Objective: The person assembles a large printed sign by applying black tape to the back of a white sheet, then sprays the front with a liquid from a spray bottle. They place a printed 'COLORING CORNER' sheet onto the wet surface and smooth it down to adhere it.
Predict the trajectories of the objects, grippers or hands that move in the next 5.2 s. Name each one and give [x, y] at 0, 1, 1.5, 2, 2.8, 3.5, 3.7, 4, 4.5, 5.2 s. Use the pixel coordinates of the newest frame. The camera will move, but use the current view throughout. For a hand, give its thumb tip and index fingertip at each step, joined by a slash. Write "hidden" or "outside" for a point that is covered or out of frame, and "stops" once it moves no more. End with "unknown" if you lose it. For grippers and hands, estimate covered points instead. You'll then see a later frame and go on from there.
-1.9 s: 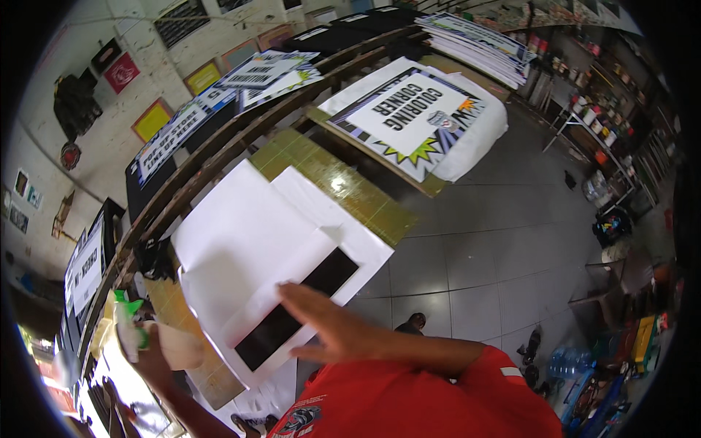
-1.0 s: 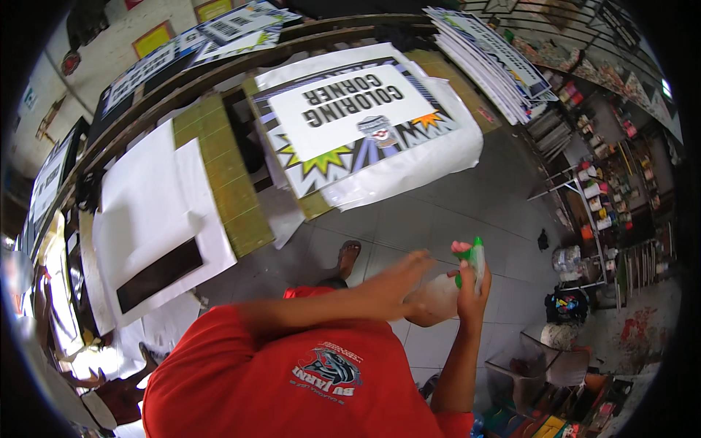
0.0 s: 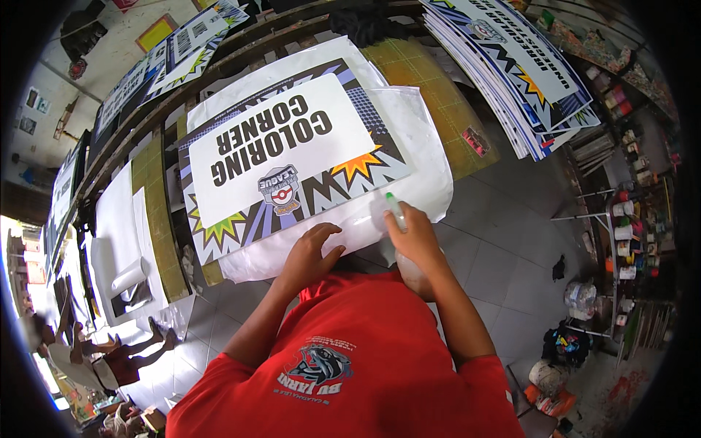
spray bottle with green nozzle: [410, 257] [440, 253] [425, 211] [424, 203] [423, 129] [400, 111] [404, 113] [396, 123] [391, 144] [411, 213]
left hand: [342, 250]/[339, 231] [350, 242]/[344, 226] [327, 237]/[322, 221] [318, 234]/[311, 220] [322, 240]/[313, 226] [315, 247]/[304, 235] [311, 248]/[300, 236] [300, 254]/[290, 242] [282, 266]/[274, 252] [306, 317]/[297, 303]
right hand: [390, 212]/[397, 213] [420, 215]/[424, 217] [399, 159]/[406, 165] [389, 158]/[398, 164] [375, 93]/[389, 96] [351, 78]/[365, 79] [356, 77]/[370, 78] [345, 88]/[359, 89] [340, 101]/[358, 103] [369, 158]/[381, 159]

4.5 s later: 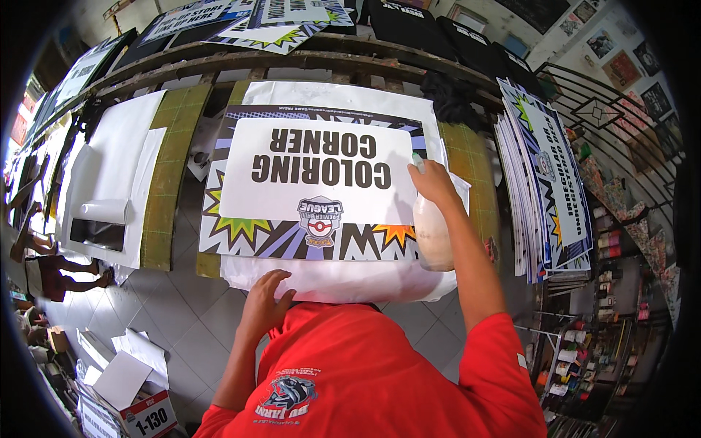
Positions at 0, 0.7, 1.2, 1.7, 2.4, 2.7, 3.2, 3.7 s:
spray bottle with green nozzle: [432, 226] [423, 297] [407, 348] [307, 370] [139, 126] [124, 105] [40, 171] [56, 163]
left hand: [291, 293]/[288, 276] [294, 347]/[290, 331] [295, 394]/[291, 382] [216, 388]/[209, 375] [141, 363]/[135, 358] [114, 328]/[107, 322] [58, 187]/[48, 163] [59, 166]/[49, 163]
right hand: [410, 167]/[419, 174] [413, 232]/[417, 234] [405, 294]/[407, 290] [330, 320]/[329, 305] [138, 83]/[154, 75] [116, 72]/[130, 64] [24, 176]/[26, 150] [128, 227]/[133, 208]

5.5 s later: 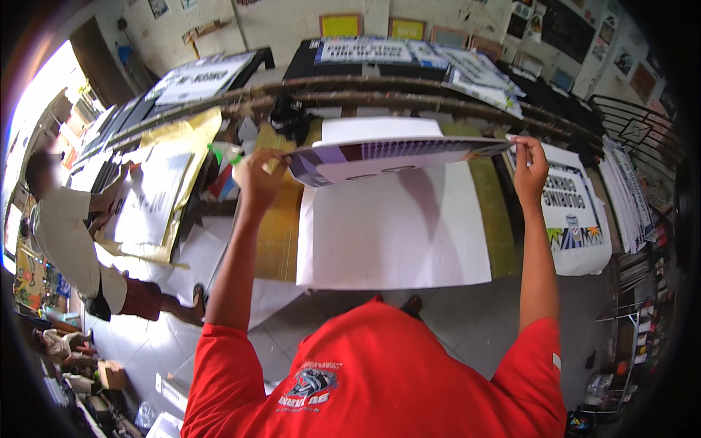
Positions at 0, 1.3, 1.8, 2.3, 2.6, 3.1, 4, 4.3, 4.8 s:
flexible COLORING CORNER sheet with white backing: [394, 164] [529, 198] [544, 203] [542, 208] [547, 211] [556, 212] [557, 206] stops
left hand: [283, 161]/[279, 159] outside [550, 76]/[548, 74] [566, 148]/[565, 149] [563, 160]/[560, 160] [563, 164]/[562, 164] stops
right hand: [517, 143]/[515, 140] [603, 292]/[606, 288] [603, 260]/[604, 259] [588, 253]/[588, 253] [588, 252]/[587, 253] [591, 253]/[590, 255] stops

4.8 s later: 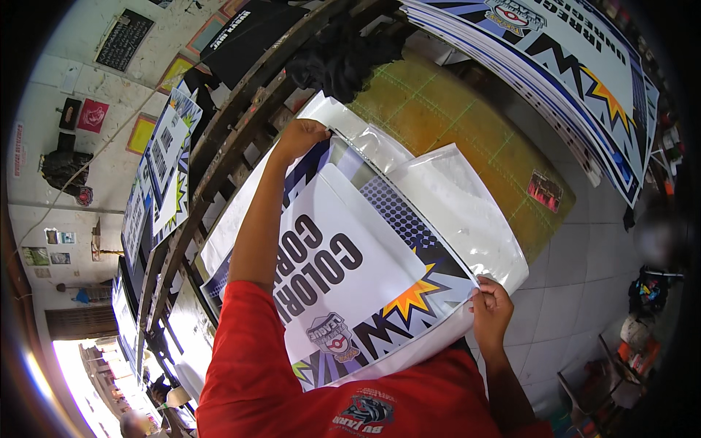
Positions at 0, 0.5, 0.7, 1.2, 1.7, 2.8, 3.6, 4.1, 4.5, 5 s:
flexible COLORING CORNER sheet with white backing: [321, 268] [323, 266] [325, 271] [322, 282] [320, 283] [325, 279] [323, 264] [321, 267] [325, 272] [324, 277]
left hand: [327, 135]/[324, 138] [328, 136]/[323, 137] [324, 132]/[320, 136] [321, 129]/[318, 131] [321, 129]/[317, 132] [324, 132]/[327, 128] [332, 138]/[337, 131] [330, 137]/[335, 131] [328, 135]/[333, 130] [328, 131]/[331, 128]

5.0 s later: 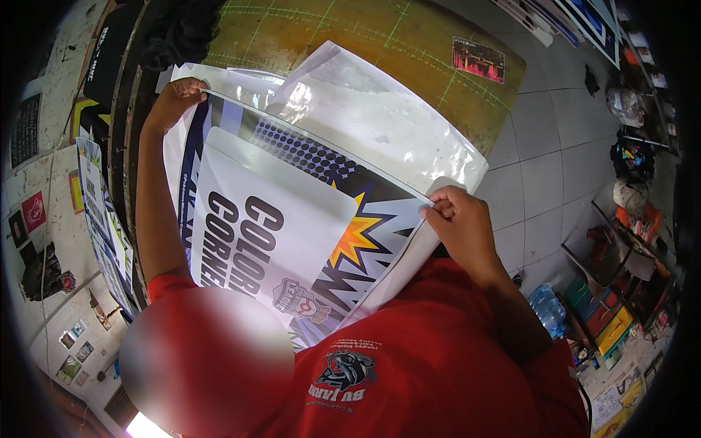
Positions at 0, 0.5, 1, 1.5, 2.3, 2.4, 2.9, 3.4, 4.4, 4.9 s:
flexible COLORING CORNER sheet with white backing: [252, 252] [253, 248] [252, 246] [256, 240] [250, 244] [249, 244] [247, 244] [246, 243] [256, 234] [250, 239]
left hand: [204, 96]/[206, 91] [204, 96]/[207, 91] [205, 95]/[207, 93] [271, 155]/[281, 127] [318, 183]/[310, 131] [312, 183]/[294, 132] [311, 174]/[307, 135] [303, 151]/[297, 118] [238, 113]/[230, 92] [245, 117]/[235, 95]
right hand: [426, 210]/[432, 202] [426, 206]/[430, 204] [429, 205]/[431, 202] [367, 210]/[358, 171] [345, 210]/[338, 161] [342, 209]/[332, 161] [334, 197]/[336, 145] [332, 192]/[340, 140] unknown

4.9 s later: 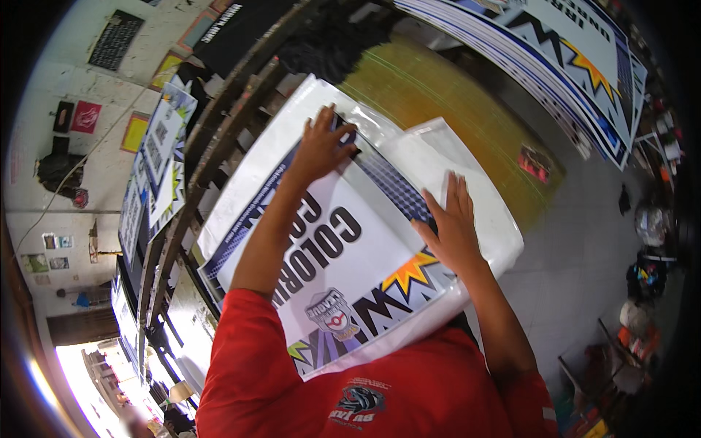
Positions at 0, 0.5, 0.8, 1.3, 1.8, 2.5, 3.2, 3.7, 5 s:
left hand: [353, 147]/[352, 127] [435, 282]/[453, 248] [445, 277]/[461, 246] [447, 245]/[460, 226] [449, 239]/[453, 228] [449, 236]/[450, 228] [449, 234]/[447, 229] [450, 237]/[456, 229] [374, 184]/[382, 160]
right hand: [418, 224]/[429, 190] [467, 284]/[477, 256] [465, 278]/[477, 253] [462, 260]/[475, 242] [463, 254]/[471, 247] [469, 250]/[470, 250] [470, 248]/[471, 249] [468, 259]/[471, 243] [469, 271]/[474, 248]

